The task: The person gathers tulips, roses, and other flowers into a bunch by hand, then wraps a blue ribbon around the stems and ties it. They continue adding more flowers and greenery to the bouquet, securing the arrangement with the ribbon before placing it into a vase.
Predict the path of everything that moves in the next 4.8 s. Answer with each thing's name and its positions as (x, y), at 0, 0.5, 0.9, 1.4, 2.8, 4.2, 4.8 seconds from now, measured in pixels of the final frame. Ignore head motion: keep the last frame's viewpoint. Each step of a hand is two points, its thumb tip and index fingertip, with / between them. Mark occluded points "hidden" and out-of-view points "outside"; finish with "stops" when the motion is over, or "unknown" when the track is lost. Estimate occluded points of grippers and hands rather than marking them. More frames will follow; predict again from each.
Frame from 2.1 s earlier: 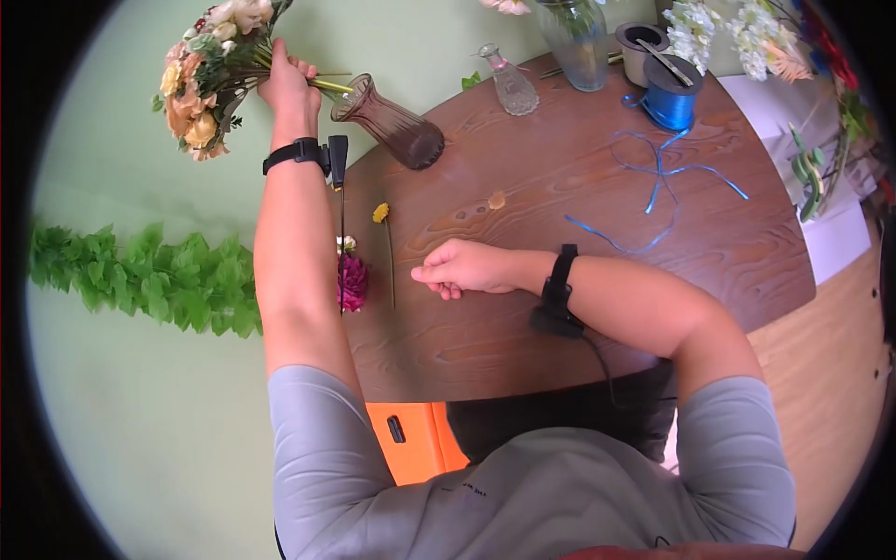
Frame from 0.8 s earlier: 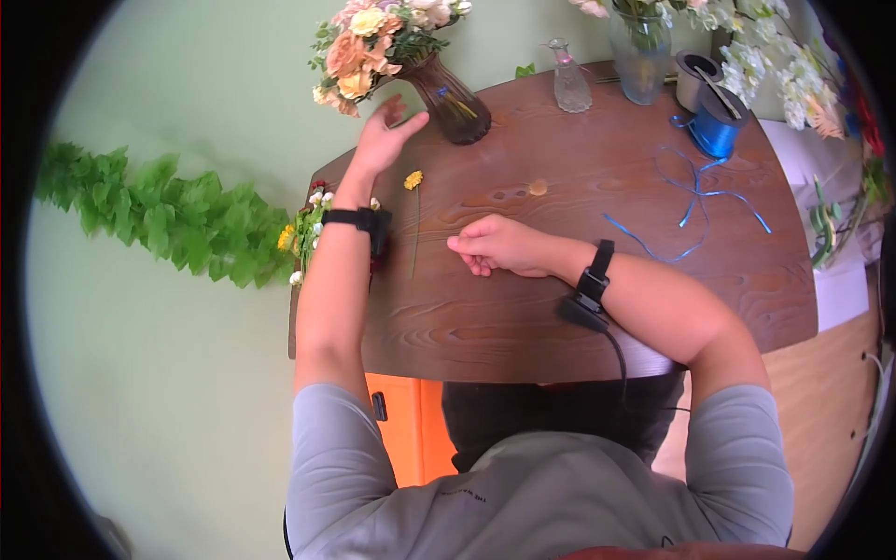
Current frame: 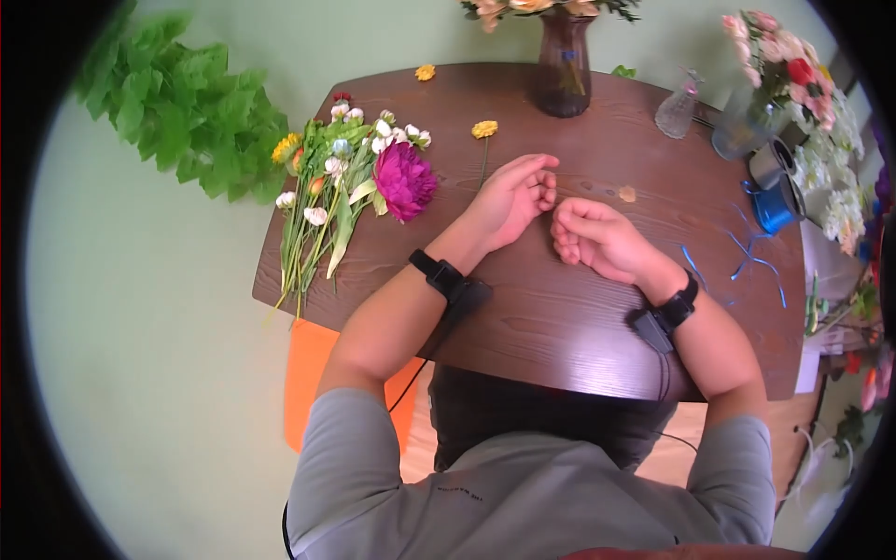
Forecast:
pale blue rose stem: (340, 147) (340, 147) (340, 147) (338, 149) (594, 98) hidden (570, 74)
white rosebud spray: (396, 136) (396, 136) (396, 136) (396, 136) (396, 136) (396, 136) (380, 75)
left hand: (536, 160)/(554, 164) (535, 157)/(546, 172) (533, 159)/(544, 173) (540, 193)/(555, 180) (536, 162)/(551, 164) (336, 222)/(334, 217) (329, 192)/(332, 193)
right hand: (565, 214)/(566, 226) (557, 208)/(556, 217) (442, 132)/(449, 125) (335, 211)/(326, 206) (604, 177)/(595, 171) unknown

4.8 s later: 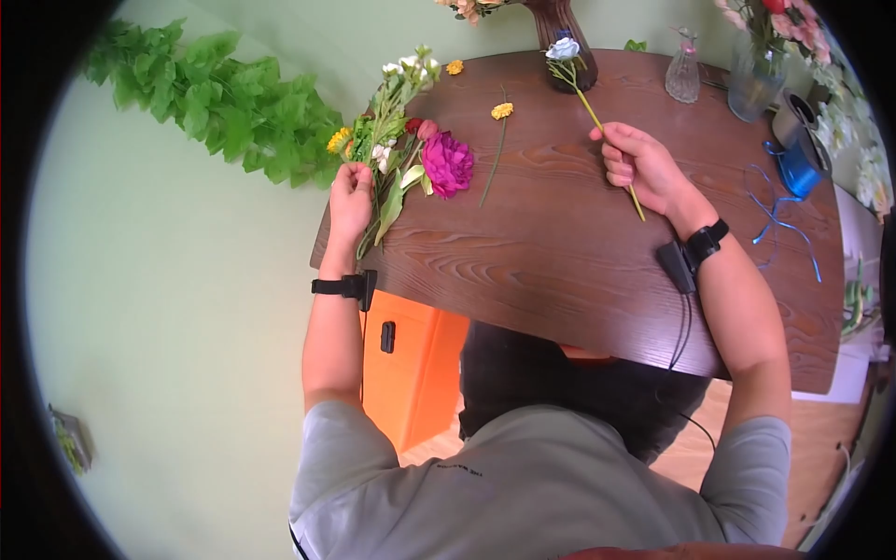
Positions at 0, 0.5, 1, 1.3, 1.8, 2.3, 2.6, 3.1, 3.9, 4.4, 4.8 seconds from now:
pale blue rose stem: (563, 50) (589, 41) (629, 42) (662, 60) (660, 48) (676, 50) (646, 32) (600, 19) (592, 18) (599, 17) (621, 22)
white rosebud spray: (406, 73) (475, 30) (546, 34) (591, 25) (581, 14) (602, 18) (580, 16) (575, 22) (580, 21) (561, 18) (557, 8)
green fern sprig: (364, 133) (364, 133) (364, 133) (364, 133) (364, 133) (364, 133) (364, 133) (364, 133) (375, 132) (342, 112) (342, 31)
left hand: (368, 170)/(371, 170) (507, 179)/(512, 174) (600, 187)/(604, 182) (597, 178)/(598, 169) (601, 179)/(608, 191) (604, 186)/(611, 191) (603, 188)/(615, 191) (382, 145)/(386, 143) (349, 203)/(347, 203) (338, 184)/(335, 185) (393, 145)/(403, 143)

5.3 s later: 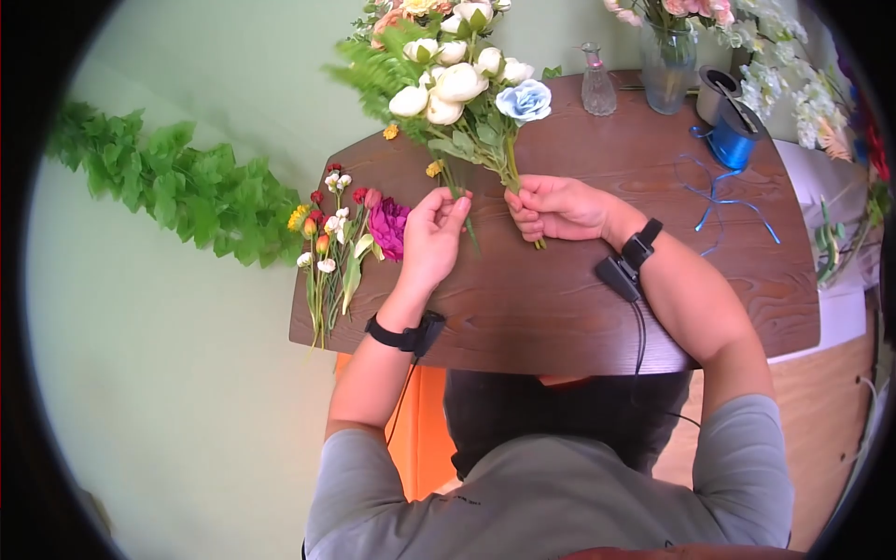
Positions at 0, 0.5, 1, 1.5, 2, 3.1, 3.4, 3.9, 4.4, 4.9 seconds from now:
pale blue rose stem: (524, 101) (519, 88) (516, 106) (541, 122) (520, 118) (433, 59) (424, 61) (429, 64) (395, 121) (387, 144)
white rosebud spray: (455, 77) (456, 69) (452, 78) (475, 74) (445, 88) (364, 68) (356, 64) (355, 77) (345, 143) (356, 167)
green fern sprig: (381, 73) (372, 73) (372, 76) (392, 46) (367, 71) (312, 93) (306, 87) (306, 105) (368, 114) (391, 144)
left hand: (466, 201)/(469, 196) (499, 184)/(496, 169) (512, 185)/(498, 182) (514, 187)/(505, 180) (510, 194)/(505, 190) (487, 164)/(490, 166) (488, 158)/(496, 158) (502, 152)/(508, 150) (470, 151)/(464, 187) (459, 158)/(457, 199)
right hand: (522, 193)/(516, 204) (521, 180)/(512, 187) (521, 189)/(508, 195) (520, 188)/(499, 202) (520, 196)/(505, 213) (516, 188)/(502, 212) (520, 188)/(518, 208) (518, 189)/(521, 210) (517, 201)/(522, 219) (513, 200)/(512, 218)

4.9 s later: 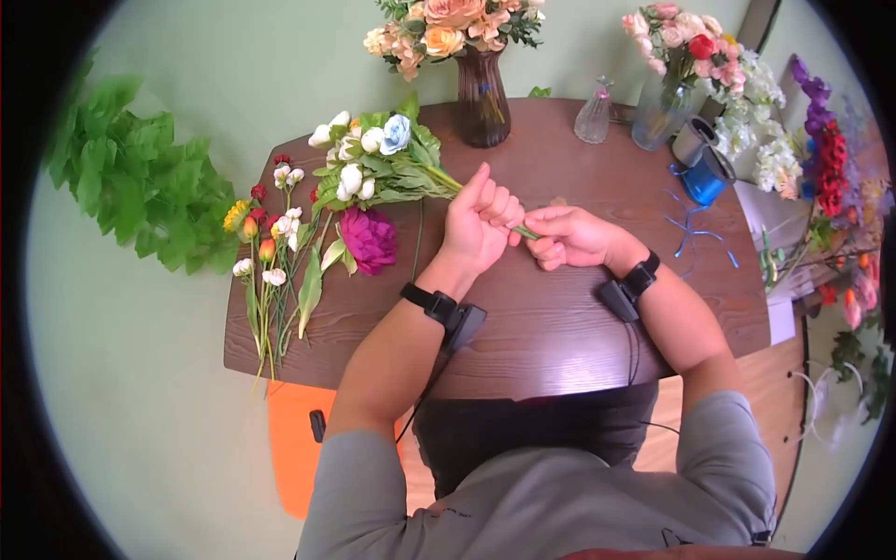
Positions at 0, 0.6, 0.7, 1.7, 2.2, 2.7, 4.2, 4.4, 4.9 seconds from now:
pale blue rose stem: (395, 134) (396, 132) (403, 129) (410, 125) (412, 124) (412, 126) (380, 141) (388, 138) (408, 126)
white rosebud spray: (350, 157) (361, 151) (369, 145) (368, 145) (370, 145) (369, 146) (353, 167) (357, 163) (365, 152)
green fern sprig: (378, 137) (416, 137) (424, 139) (388, 159) (388, 161) (384, 162) (407, 149) (413, 146) (351, 183)
blue ribbon piece: (686, 270) (686, 270) (686, 270) (632, 240) (592, 220) (552, 234) (528, 220) (528, 217) (513, 225)
right hand: (529, 218)/(527, 237) (637, 183)/(635, 183) (670, 188)/(673, 186) (629, 241)/(634, 238) (557, 190)/(566, 192) (478, 195)/(484, 198) (561, 211)/(561, 222) (560, 188)/(562, 201) (545, 209)/(543, 220)

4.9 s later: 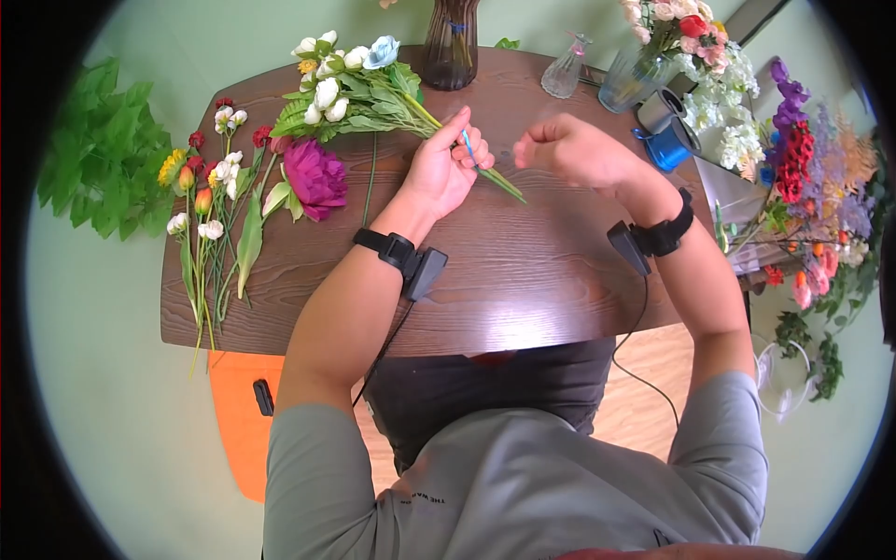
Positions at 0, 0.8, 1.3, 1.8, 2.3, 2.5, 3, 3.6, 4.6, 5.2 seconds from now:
pale blue rose stem: (381, 52) (344, 65) (363, 59) (364, 62) (387, 53) (355, 62) (346, 67) (363, 62) (348, 63) (371, 55)
white rosebud spray: (329, 77) (317, 88) (327, 78) (328, 86) (327, 80) (310, 96) (320, 90) (322, 85) (324, 85) (330, 74)
green fern sprig: (308, 112) (384, 72) (397, 66) (398, 70) (302, 115) (289, 134) (386, 70) (391, 72) (392, 67) (400, 65)
blue ribbon piece: (480, 168) (475, 168) (489, 181) (497, 176) (486, 169) (488, 164) (484, 173) (493, 177) (483, 177) (493, 184)
right hand: (522, 150)/(518, 162) (515, 182)/(521, 196) (515, 144)/(522, 161) (524, 136)/(530, 148) (506, 152)/(499, 171) (488, 187)/(476, 207) (511, 176)/(513, 190) (518, 152)/(522, 169) (507, 200)/(502, 217) (510, 161)/(511, 183)

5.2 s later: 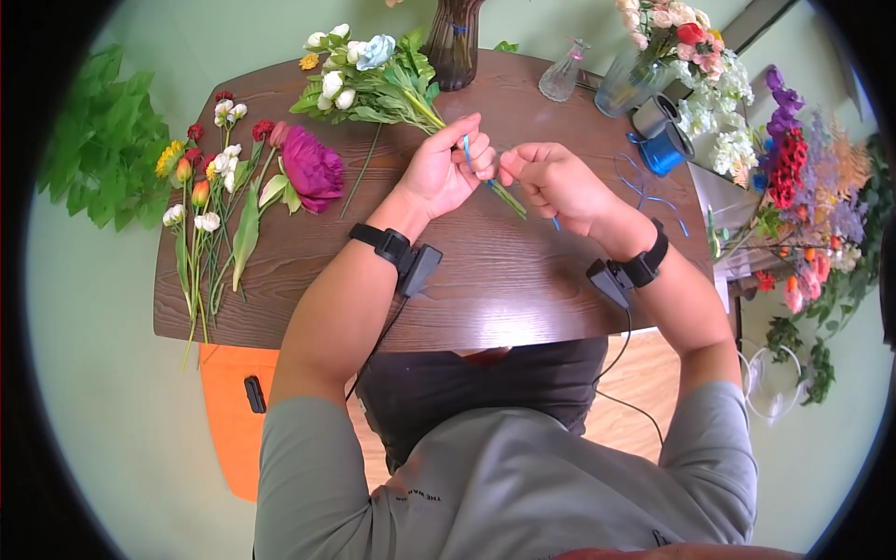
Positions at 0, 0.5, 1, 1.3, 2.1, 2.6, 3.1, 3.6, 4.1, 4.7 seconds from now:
pale blue rose stem: (375, 52) (341, 63) (355, 56) (371, 52) (381, 49) (355, 55) (343, 67) (305, 129) (340, 74) (345, 76)
white rosebud spray: (335, 69) (310, 91) (326, 77) (338, 65) (324, 76) (319, 85) (313, 94) (300, 107) (340, 89) (334, 94)
green fern sprig: (403, 63) (369, 72) (395, 61) (406, 57) (299, 115) (300, 121) (381, 73) (352, 65) (399, 57) (407, 56)
blue ribbon piece: (490, 182) (480, 162) (486, 177) (489, 186) (488, 171) (483, 166) (489, 167) (476, 156) (484, 142) (481, 143)
left hand: (474, 115)/(456, 144) (443, 98)/(431, 131) (458, 108)/(441, 141) (471, 115)/(451, 146) (466, 108)/(457, 138) (446, 100)/(438, 132) (455, 103)/(444, 135) (444, 102)/(450, 126) (459, 125)/(472, 108) (460, 138)/(460, 122)
right hand: (507, 159)/(508, 182) (488, 204)/(480, 228) (505, 177)/(501, 194) (492, 171)/(493, 190) (495, 181)/(491, 201) (489, 202)/(475, 220) (501, 161)/(493, 181) (489, 147)/(483, 163) (498, 135)/(489, 154) (500, 137)/(493, 152)

